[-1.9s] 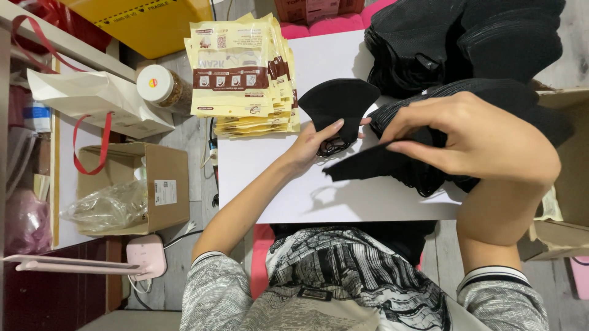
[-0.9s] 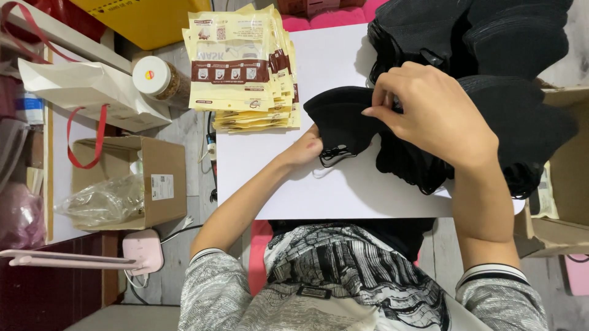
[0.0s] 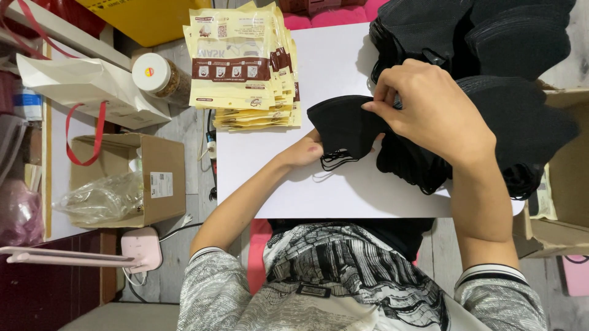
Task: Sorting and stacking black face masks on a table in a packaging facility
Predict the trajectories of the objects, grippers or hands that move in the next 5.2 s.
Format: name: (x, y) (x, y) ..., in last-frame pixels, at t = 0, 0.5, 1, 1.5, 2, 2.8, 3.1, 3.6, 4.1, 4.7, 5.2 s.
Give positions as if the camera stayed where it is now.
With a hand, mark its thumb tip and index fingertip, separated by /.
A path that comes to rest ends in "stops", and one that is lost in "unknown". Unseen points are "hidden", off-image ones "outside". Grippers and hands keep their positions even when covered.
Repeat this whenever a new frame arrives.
left hand: (335, 146)/(342, 120) (337, 145)/(345, 128) (298, 112)/(356, 127) (346, 138)/(358, 141) (346, 137)/(359, 139) (351, 140)/(367, 138) (349, 147)/(364, 134) (352, 143)/(368, 135) (348, 141)/(366, 141) (349, 136)/(368, 136) (348, 143)/(367, 142)

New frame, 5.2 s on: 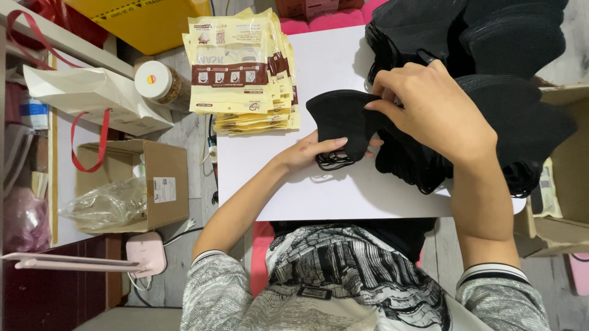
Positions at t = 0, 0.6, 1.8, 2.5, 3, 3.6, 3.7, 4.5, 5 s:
small stack of black face masks: (346, 120) (345, 122) (340, 106) stops
left hand: (344, 143)/(364, 142) (347, 145)/(364, 138) (344, 121)/(367, 123) (342, 119)/(364, 122) stops
right hand: (370, 106)/(380, 101) (370, 108)/(380, 101) (428, 81)/(444, 75) (446, 83)/(463, 76) (455, 100)/(466, 80) (460, 105)/(468, 84) (460, 105)/(468, 84) (462, 109)/(468, 84) (463, 109)/(466, 85)

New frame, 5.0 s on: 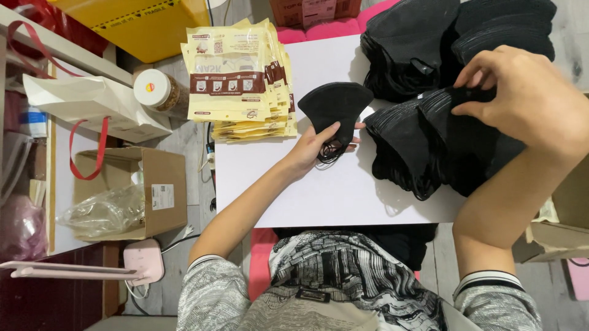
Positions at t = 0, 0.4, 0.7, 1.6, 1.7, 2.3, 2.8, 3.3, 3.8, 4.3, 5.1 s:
right hand: (459, 115)/(462, 91) (458, 112)/(463, 93) (458, 108)/(461, 86) (455, 113)/(465, 93) (455, 113)/(465, 91) (461, 105)/(463, 90) (471, 108)/(473, 87) (468, 111)/(474, 89) (465, 110)/(478, 94) (465, 107)/(479, 90) (465, 105)/(475, 92)

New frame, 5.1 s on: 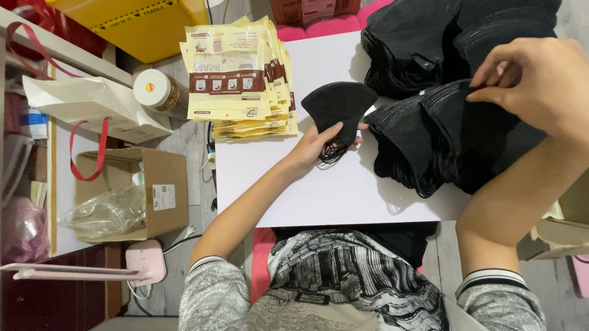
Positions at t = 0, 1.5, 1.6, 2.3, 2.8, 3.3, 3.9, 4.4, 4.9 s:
black folded face mask: (488, 129) (487, 126) (488, 125) (491, 115) (477, 107) (434, 116) (405, 136) (385, 146) (368, 148)
left hand: (344, 123)/(362, 125) (344, 123)/(362, 127) (343, 123)/(361, 125) (344, 123)/(362, 124) (344, 122)/(362, 125) (343, 122)/(363, 122) (341, 122)/(349, 121) stops
right hand: (467, 101)/(478, 87) (471, 81)/(486, 79) (472, 78)/(486, 79) (483, 58)/(506, 77) (481, 46)/(501, 76) (464, 82)/(457, 83) (423, 109)/(412, 103) (397, 121)/(386, 119) (383, 127)/(370, 124)

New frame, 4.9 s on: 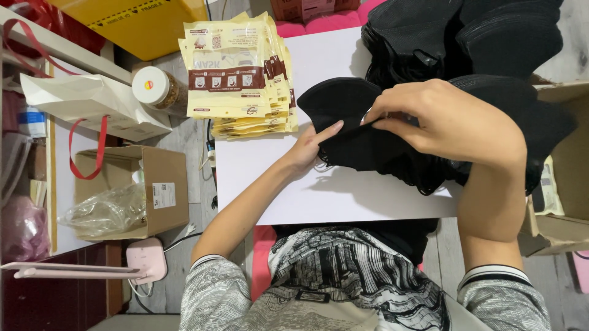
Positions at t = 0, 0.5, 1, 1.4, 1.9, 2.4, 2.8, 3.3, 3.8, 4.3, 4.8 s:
small stack of black face masks: (336, 105) (337, 111) (340, 119) (341, 120) (340, 121) (345, 125) (347, 127) (343, 128) (337, 141) stops
black folded face mask: (366, 147) (359, 129) (357, 126) (356, 126) (354, 125) (352, 127) (348, 128) hidden hidden hidden hidden
left hand: (341, 125)/(350, 121) (324, 142)/(340, 126) (339, 141)/(346, 132) (339, 144)/(346, 138) (339, 140)/(351, 134) (337, 143)/(350, 137) (339, 149)/(348, 129) (324, 152)/(342, 133) (325, 135)/(344, 109) (321, 119)/(342, 116) (321, 124)/(336, 114)
right hand: (381, 126)/(369, 123) (374, 124)/(380, 117) (378, 113)/(389, 109) (378, 110)/(387, 107) (375, 108)/(386, 105) (371, 108)/(381, 106) (367, 110)/(378, 108) (362, 110)/(373, 107) (351, 124)/(366, 122) (348, 130)/(365, 126) (357, 135)/(373, 128)

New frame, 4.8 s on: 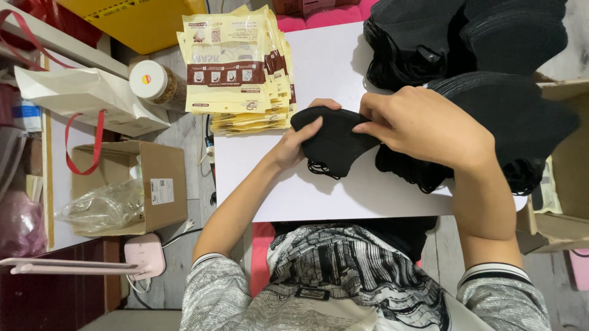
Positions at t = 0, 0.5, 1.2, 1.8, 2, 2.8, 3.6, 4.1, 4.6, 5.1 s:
small stack of black face masks: (334, 138) (333, 140) (338, 124) (339, 119) (339, 119) (337, 105) (332, 101) stops
left hand: (321, 119)/(336, 108) (320, 114)/(338, 110) (340, 142)/(359, 123) (341, 139)/(360, 118) (341, 142)/(361, 120) (340, 125)/(358, 112) (338, 115)/(351, 104) stops
right hand: (358, 130)/(374, 123) (358, 130)/(375, 125) (365, 111)/(376, 102) (368, 108)/(380, 99) (368, 109)/(384, 100) (398, 95)/(407, 81) (445, 99)/(452, 83) (452, 106)/(454, 86) (453, 105)/(455, 84) (456, 106)/(456, 83)

